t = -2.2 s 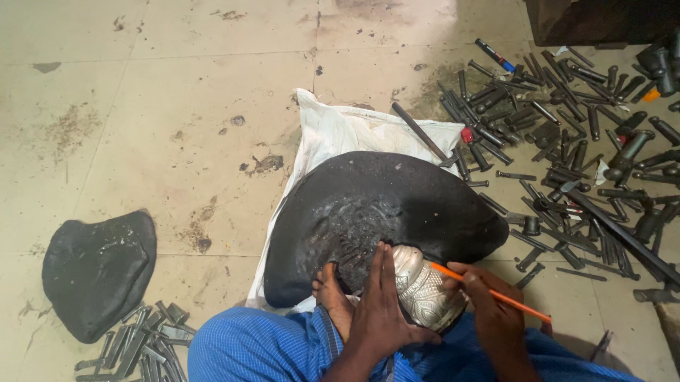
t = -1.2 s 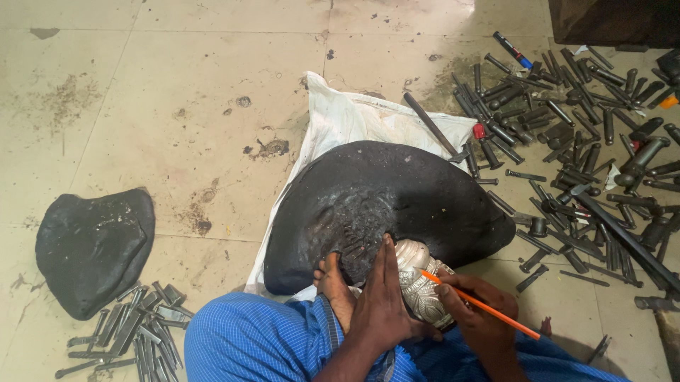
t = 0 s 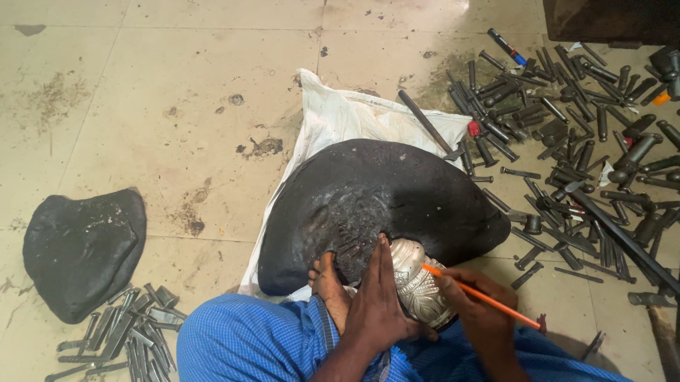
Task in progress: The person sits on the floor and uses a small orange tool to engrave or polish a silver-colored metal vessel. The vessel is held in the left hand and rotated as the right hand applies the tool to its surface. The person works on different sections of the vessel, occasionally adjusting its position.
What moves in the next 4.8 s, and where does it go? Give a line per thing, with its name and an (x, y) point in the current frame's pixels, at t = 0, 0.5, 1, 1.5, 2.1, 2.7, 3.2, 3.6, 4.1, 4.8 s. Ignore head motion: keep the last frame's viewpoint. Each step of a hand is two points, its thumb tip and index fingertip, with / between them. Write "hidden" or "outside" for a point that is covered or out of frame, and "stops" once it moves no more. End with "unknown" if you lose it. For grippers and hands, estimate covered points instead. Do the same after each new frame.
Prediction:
embossed silver vessel: (420, 283) (420, 284) (420, 282) (421, 281) (428, 283) (412, 272) (409, 278) (405, 272) (404, 271) (406, 277)
orange pencil-like tool: (479, 295) (483, 289) (478, 298) (474, 302) (506, 276) (460, 296) (472, 301) (457, 311) (446, 311) (466, 298)
left hand: (438, 339)/(378, 237) (437, 339)/(378, 239) (439, 339)/(378, 237) (438, 338)/(378, 236) (438, 338)/(379, 236) (416, 325)/(381, 220) (424, 323)/(363, 233) (420, 317)/(366, 230) (421, 314)/(366, 228) (425, 325)/(367, 232)
right hand: (446, 279)/(445, 274) (451, 273)/(447, 267) (443, 285)/(444, 274) (437, 289)/(438, 277) (491, 257)/(482, 245) (447, 278)/(442, 260) (458, 283)/(447, 266) (425, 289)/(429, 277) (415, 290)/(418, 281) (429, 282)/(426, 272)

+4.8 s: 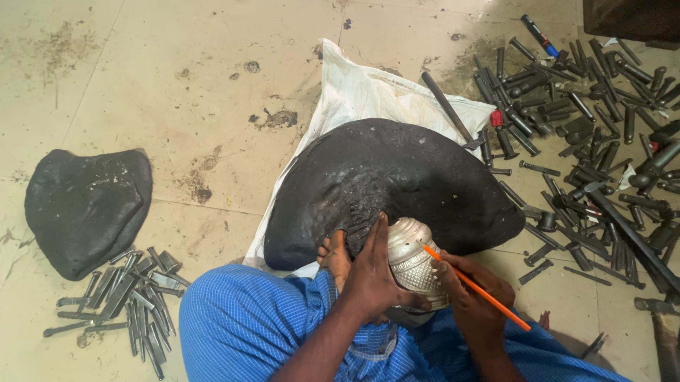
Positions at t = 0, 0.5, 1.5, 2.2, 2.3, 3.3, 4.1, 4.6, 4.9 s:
embossed silver vessel: (414, 263) (415, 264) (414, 265) (415, 267) (416, 266) (432, 262) stops
orange pencil-like tool: (476, 288) (479, 284) (487, 283) (472, 269) (472, 269) (503, 304) (469, 307) (473, 304) (487, 296)
left hand: (429, 312)/(377, 215) (430, 310)/(378, 214) (423, 308)/(375, 212) (420, 309)/(376, 215) (419, 310)/(379, 214) (434, 295)/(406, 208) stops
right hand: (439, 269)/(437, 259) (445, 263)/(445, 254) (454, 266)/(451, 258) (466, 249)/(453, 239) (461, 249)/(448, 239) (475, 282)/(468, 264) (439, 286)/(442, 273) (442, 281)/(445, 272) (455, 275)/(458, 265)

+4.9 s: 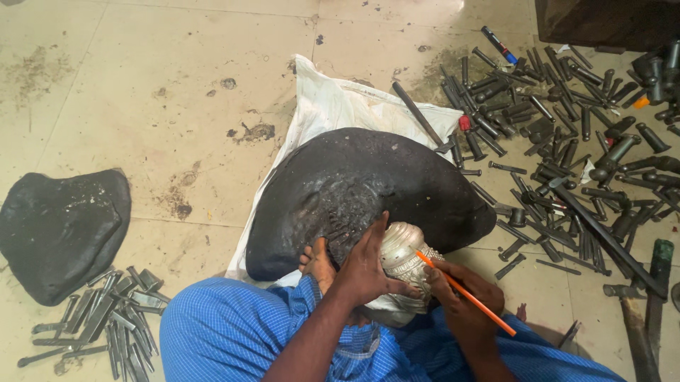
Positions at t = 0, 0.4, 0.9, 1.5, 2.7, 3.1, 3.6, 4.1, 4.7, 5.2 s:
embossed silver vessel: (409, 265) (409, 265) (409, 266) (409, 265) (410, 268) (413, 263) (397, 237) (402, 241) (410, 237) (411, 233)
orange pencil-like tool: (464, 292) (465, 290) (459, 296) (446, 304) (474, 281) (470, 271) (445, 289) (473, 274) (468, 253) (449, 256)
left hand: (415, 297)/(382, 209) (416, 297)/(382, 211) (414, 298)/(380, 211) (413, 296)/(381, 210) (415, 299)/(380, 211) (413, 298)/(385, 219) (387, 275)/(367, 190) (407, 277)/(360, 202) (420, 267)/(373, 201) (424, 264)/(376, 203)
right hand: (433, 274)/(436, 264) (434, 272)/(436, 263) (430, 277)/(432, 266) (417, 283)/(419, 277) (447, 262)/(445, 255) (463, 248)/(458, 237) (431, 265)/(427, 243) (462, 252)/(448, 240) (431, 237)/(431, 225) (418, 242)/(419, 229)

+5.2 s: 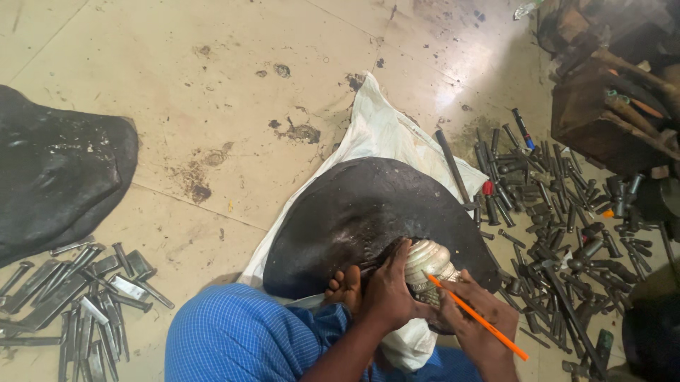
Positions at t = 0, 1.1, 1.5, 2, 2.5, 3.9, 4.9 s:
embossed silver vessel: (433, 280) (431, 279) (430, 281) (434, 287) (424, 294) (420, 303) (419, 305)
orange pencil-like tool: (475, 315) (463, 320) (477, 316) (492, 309) (482, 306) (458, 363) (467, 363)
left hand: (442, 315)/(402, 240) (440, 310)/(403, 238) (441, 317)/(400, 238) (442, 321)/(400, 239) (427, 325)/(385, 249) (418, 325)/(409, 262) (426, 326)/(408, 260)
right hand: (445, 293)/(448, 281) (437, 295)/(439, 283) (448, 292)/(448, 281) (458, 287)/(462, 275) (465, 291)/(462, 273) (424, 324)/(428, 317) (431, 325)/(438, 316)

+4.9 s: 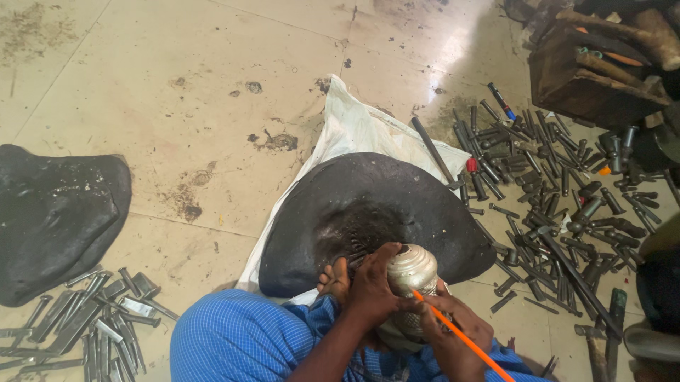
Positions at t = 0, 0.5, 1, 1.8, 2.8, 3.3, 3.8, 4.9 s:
embossed silver vessel: (413, 288) (414, 291) (414, 292) (415, 293) (427, 292) (425, 293) stops
orange pencil-like tool: (463, 336) (477, 333) (486, 326) (488, 317) (484, 344) (501, 327) (477, 327) (488, 320)
left hand: (423, 307)/(398, 246) (424, 310)/(398, 248) (425, 311)/(398, 247) (424, 311)/(397, 248) (408, 300)/(406, 244) (396, 290)/(407, 245) (397, 293)/(409, 247) (399, 296)/(406, 250)
right hand: (424, 305)/(431, 295) (436, 302)/(441, 295) (446, 298)/(447, 291) (451, 292)/(451, 288) (465, 314)/(468, 304) (465, 298)/(459, 286) (436, 302)/(439, 289) (447, 296)/(449, 288)

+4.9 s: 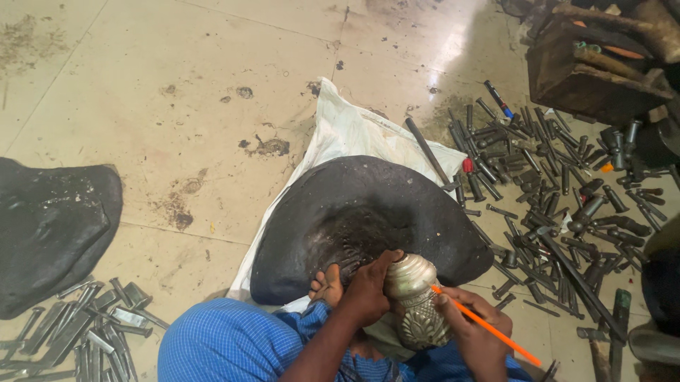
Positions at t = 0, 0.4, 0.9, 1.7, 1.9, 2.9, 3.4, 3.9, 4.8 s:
embossed silver vessel: (418, 300) (418, 300) (413, 304) (397, 307) (398, 307) (399, 307) (399, 308) (398, 308) (402, 303)
orange pencil-like tool: (484, 325) (487, 321) (474, 336) (450, 342) (449, 343) (459, 337) (461, 336) (459, 336) (453, 346)
left hand: (394, 301)/(400, 255) (393, 304)/(399, 257) (414, 315)/(397, 251) (392, 320)/(384, 259) (395, 322)/(385, 261) (397, 322)/(386, 262) (397, 321)/(386, 261) (396, 322)/(384, 261) (410, 318)/(387, 257)
right hand: (443, 300)/(445, 292) (447, 298)/(445, 290) (446, 306)/(445, 296) (417, 318)/(418, 309) (415, 319)/(419, 309) (426, 314)/(426, 306) (426, 311)/(428, 303) (426, 313)/(425, 305) (422, 316)/(425, 309)

